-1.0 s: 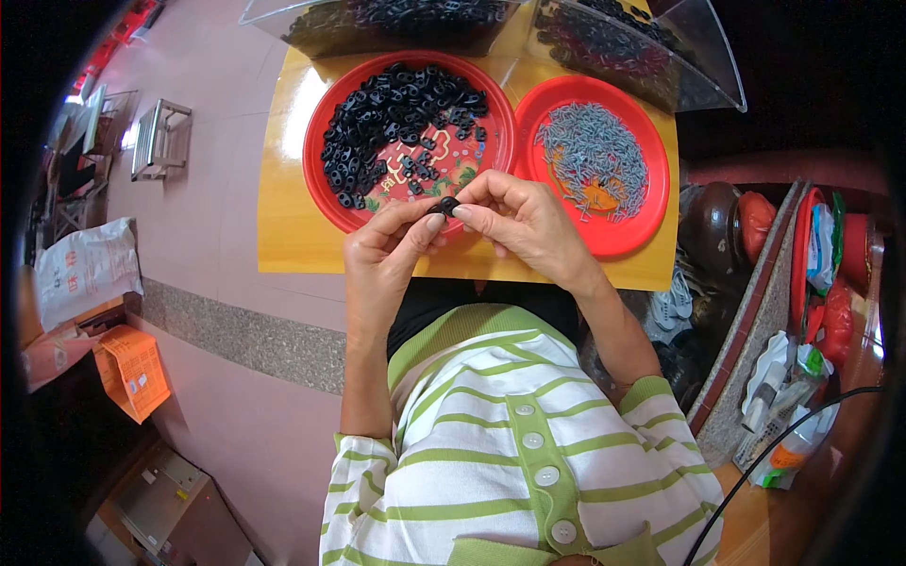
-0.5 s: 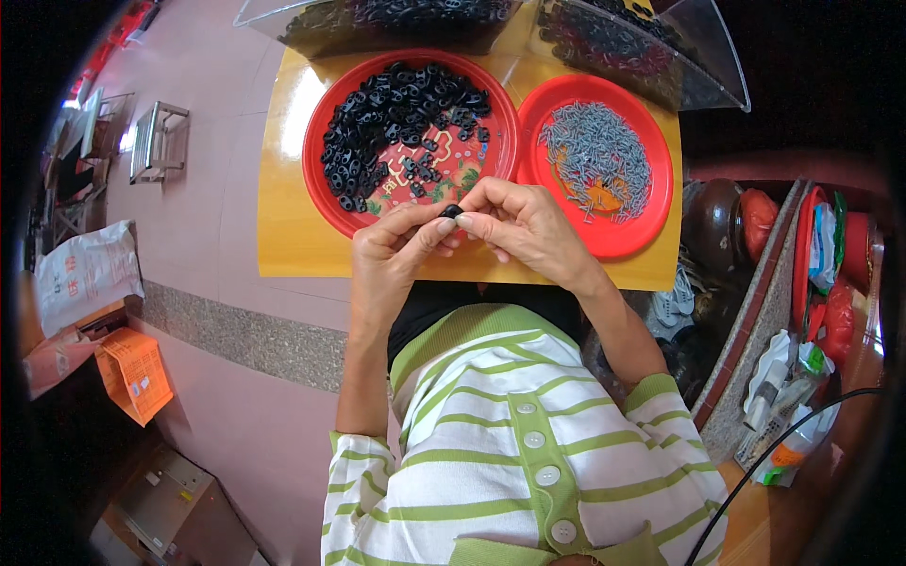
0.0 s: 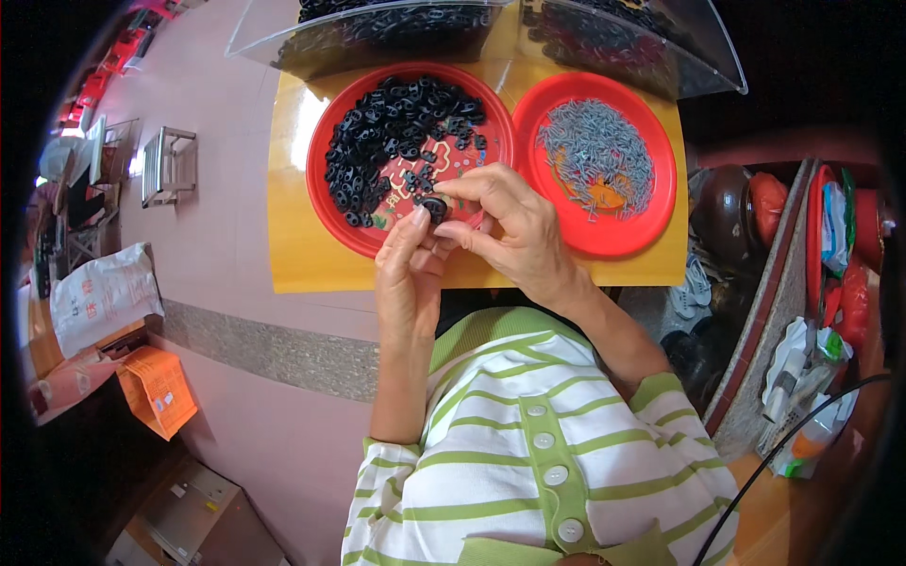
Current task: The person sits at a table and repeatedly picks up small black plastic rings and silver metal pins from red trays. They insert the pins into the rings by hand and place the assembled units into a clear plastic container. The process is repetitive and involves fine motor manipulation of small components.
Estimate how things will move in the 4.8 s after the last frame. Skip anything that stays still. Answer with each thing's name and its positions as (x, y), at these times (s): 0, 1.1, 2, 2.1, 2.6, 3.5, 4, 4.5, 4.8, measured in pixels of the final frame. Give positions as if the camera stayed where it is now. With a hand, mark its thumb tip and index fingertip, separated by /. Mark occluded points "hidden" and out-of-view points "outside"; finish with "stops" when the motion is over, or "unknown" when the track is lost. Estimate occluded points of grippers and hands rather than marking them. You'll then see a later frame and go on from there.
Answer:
black plastic ring assembly: (433, 208) (459, 236) hidden hidden hidden hidden hidden hidden hidden
small black plastic piece: hidden hidden (412, 177) (413, 177) (425, 195) (450, 234) (483, 236) (491, 232) (505, 231)
left hand: (416, 217)/(427, 204) (446, 243)/(452, 224) (415, 187)/(407, 168) (418, 186)/(409, 166) (405, 178)/(406, 169) (435, 233)/(449, 219) (469, 233)/(484, 224) (477, 228)/(491, 220) (491, 227)/(507, 221)
right hand: (452, 230)/(451, 192) (467, 252)/(461, 231) (670, 21)/outside (668, 25)/(668, 3) (575, 182)/(577, 176) (554, 167)/(561, 160) (564, 174)/(569, 172) (567, 183)/(559, 173) (569, 193)/(561, 185)

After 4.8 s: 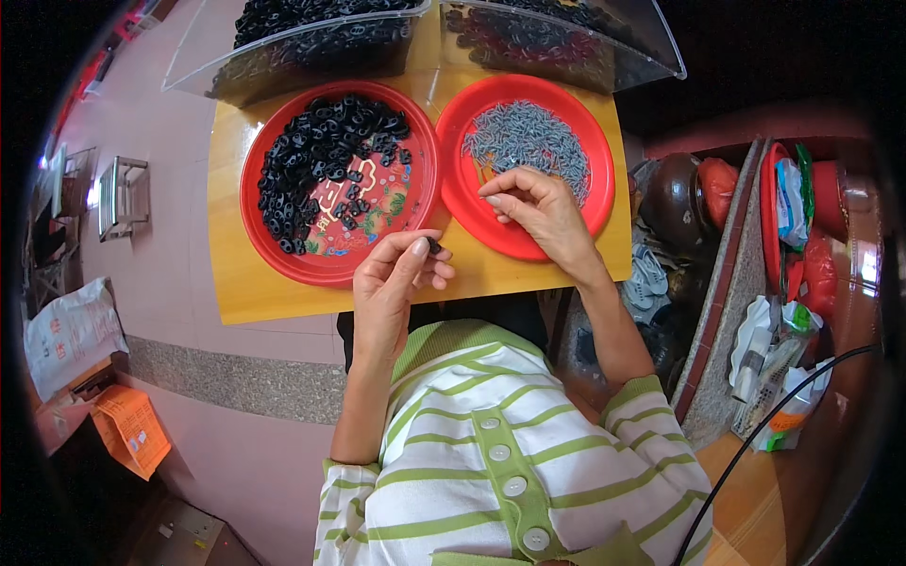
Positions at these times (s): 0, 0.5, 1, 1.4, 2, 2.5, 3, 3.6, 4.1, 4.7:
small black plastic piece: (432, 245) (440, 241) (423, 241) (417, 244) (418, 244) (414, 236) (404, 235) (373, 214) (356, 218) (333, 224)
silver metal pin: (484, 197) (490, 200) (438, 234) (426, 245) (426, 244) hidden hidden hidden hidden hidden
left hand: (417, 243)/(434, 235) (426, 238)/(442, 230) (413, 246)/(426, 235) (407, 249)/(419, 243) (412, 250)/(420, 246) (410, 244)/(418, 229) (402, 244)/(408, 229) (369, 222)/(373, 207) unknown
right hand: (499, 199)/(490, 191) (502, 203)/(499, 194) (452, 236)/(446, 230) (442, 244)/(440, 235) (441, 244)/(441, 236) (431, 238)/(429, 236) (420, 237)/(427, 238) (378, 144)/(378, 135) (365, 148)/(364, 132) (373, 209)/(362, 195)

